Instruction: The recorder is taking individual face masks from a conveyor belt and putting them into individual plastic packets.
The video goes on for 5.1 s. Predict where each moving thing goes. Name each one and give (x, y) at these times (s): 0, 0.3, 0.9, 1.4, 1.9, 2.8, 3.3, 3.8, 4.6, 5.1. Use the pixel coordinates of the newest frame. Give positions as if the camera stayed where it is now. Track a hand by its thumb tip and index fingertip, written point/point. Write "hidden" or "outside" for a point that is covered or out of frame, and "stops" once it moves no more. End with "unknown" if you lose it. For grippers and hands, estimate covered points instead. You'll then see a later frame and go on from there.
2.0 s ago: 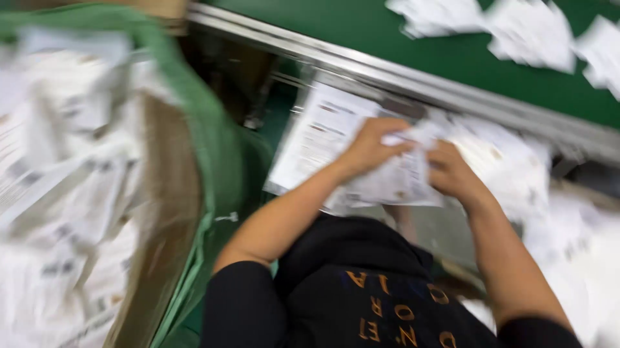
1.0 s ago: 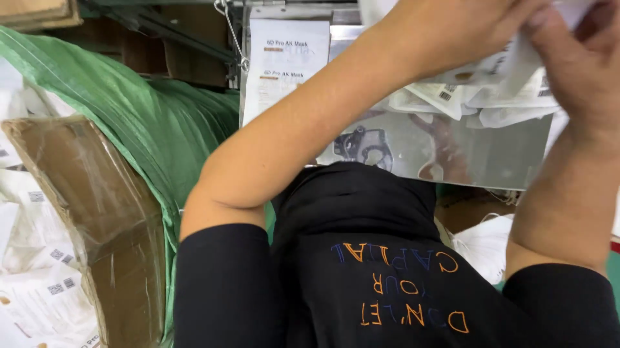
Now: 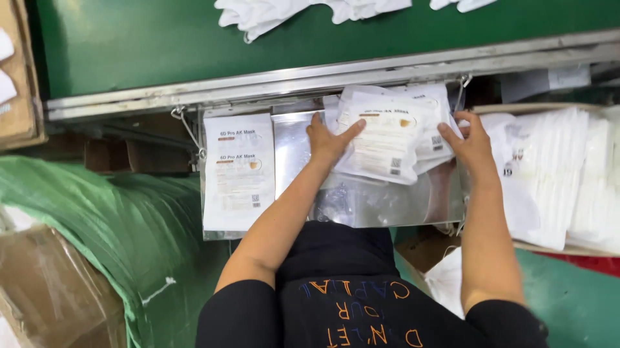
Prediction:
filled white mask packet: (380, 140) (383, 136) (28, 231) hidden hidden hidden hidden hidden hidden hidden
pile of filled mask packets: (421, 121) (425, 113) outside hidden hidden hidden hidden hidden hidden hidden
stack of white folded face masks: hidden hidden hidden (48, 37) (187, 19) (338, 29) (357, 17) (333, 21) (334, 90) (326, 140)
left hand: (361, 119)/(320, 106) (363, 135)/(329, 101) outside (55, 201)/(7, 198) (189, 9)/(133, 0) (322, 29)/(313, 21) (344, 44)/outside (332, 43)/outside (264, 61)/(251, 26) (326, 165)/(324, 120)
right hand: (443, 125)/(459, 112) (420, 144)/(428, 124) (125, 129)/(98, 89) (276, 67)/(274, 49) (363, 19)/outside (443, 13)/outside (362, 45)/outside (335, 24)/outside (329, 80)/(337, 67) (318, 164)/(334, 122)

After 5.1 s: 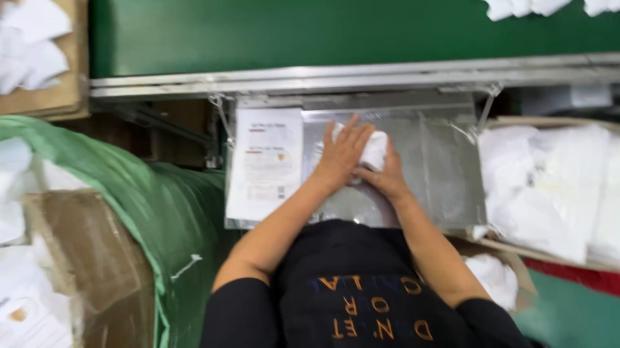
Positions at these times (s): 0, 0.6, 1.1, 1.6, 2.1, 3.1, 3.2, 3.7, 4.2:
stack of white folded face masks: (363, 148) (349, 153) (373, 131) (331, 126) (395, 125) (383, 97) (387, 111) (381, 105) (373, 146)
white printed plastic mask packet: (266, 172) (266, 172) (280, 167) (303, 173) (335, 159) (347, 132) (357, 147) (366, 145) (361, 173)
left hand: (358, 173)/(362, 128) (341, 167)/(337, 131) (278, 139)/(277, 129) (319, 154)/(324, 150) (344, 157)/(341, 145) (371, 151)/(372, 144) (371, 153)/(373, 145) (359, 136)/(352, 103) (363, 169)/(356, 145)
right hand: (352, 171)/(371, 131) (352, 161)/(354, 137) (378, 131)/(382, 114) (333, 147)/(341, 121) (385, 140)/(399, 116) (390, 118)/(381, 82) (393, 121)/(383, 84) (388, 146)/(377, 119) (373, 174)/(371, 168)

